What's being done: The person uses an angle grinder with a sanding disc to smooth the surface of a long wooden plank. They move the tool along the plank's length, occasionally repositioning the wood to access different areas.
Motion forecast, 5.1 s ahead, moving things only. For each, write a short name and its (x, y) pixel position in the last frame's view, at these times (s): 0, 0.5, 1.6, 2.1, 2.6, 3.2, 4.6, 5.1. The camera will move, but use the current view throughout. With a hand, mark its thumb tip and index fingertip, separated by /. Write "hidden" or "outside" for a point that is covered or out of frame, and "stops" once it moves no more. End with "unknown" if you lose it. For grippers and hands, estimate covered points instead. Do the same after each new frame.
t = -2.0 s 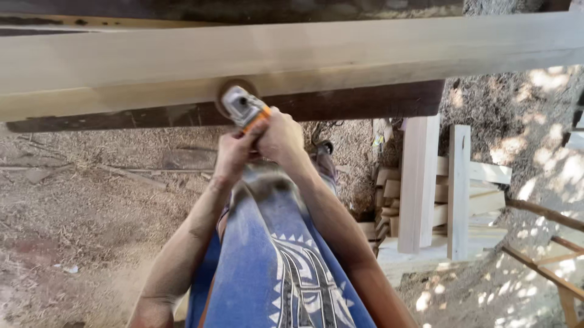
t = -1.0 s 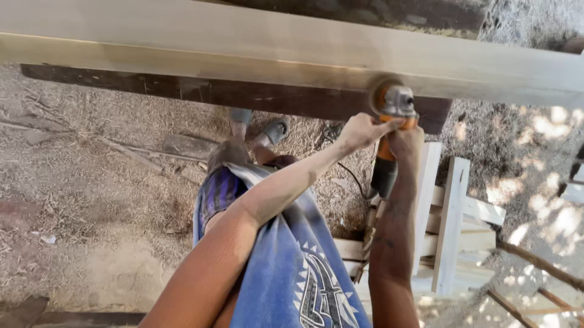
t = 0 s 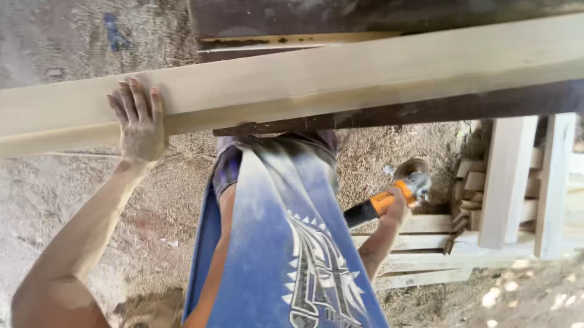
orange and grey angle grinder: (391, 197) (362, 211) (371, 214) (393, 189) (362, 160) (381, 195) (448, 148) (478, 130)
long pale wooden plank: (338, 80) (344, 80) (345, 67) (351, 83) (351, 75) (356, 52) (378, 102) (387, 98)
left hand: (158, 124)/(152, 88) (141, 121)/(144, 68) (146, 145)/(168, 112) (174, 177)/(177, 145) (152, 142)/(151, 125) (121, 43)/(108, 28) (181, 183)/(169, 155) (172, 194)/(135, 172)
right hand: (391, 198)/(397, 198) (358, 206)/(365, 209) (366, 209)/(372, 210) (378, 199)/(385, 192) (346, 179)/(361, 164) (361, 208)/(374, 199) (430, 166)/(449, 153) (458, 146)/(475, 135)

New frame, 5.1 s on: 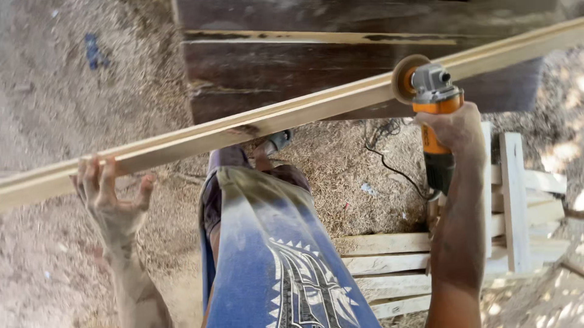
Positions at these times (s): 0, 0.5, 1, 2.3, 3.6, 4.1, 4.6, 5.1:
orange and grey angle grinder: (436, 105) (324, 131) (265, 158) (265, 160) (20, 211) outside outside (45, 220)
long pale wooden plank: (356, 96) (352, 99) (338, 102) (364, 95) (364, 95) (364, 95) (157, 161) (164, 154)
left hand: (146, 178)/(106, 155) outside outside (179, 229)/(139, 207) (31, 267)/(20, 244) outside (18, 214)/(44, 198) (11, 203)/(37, 186)
right hand: (421, 120)/(435, 111) (313, 151)/(327, 139) (253, 179)/(271, 163) (253, 181)/(270, 168) (29, 232)/(47, 216) outside outside (46, 254)/(59, 230)

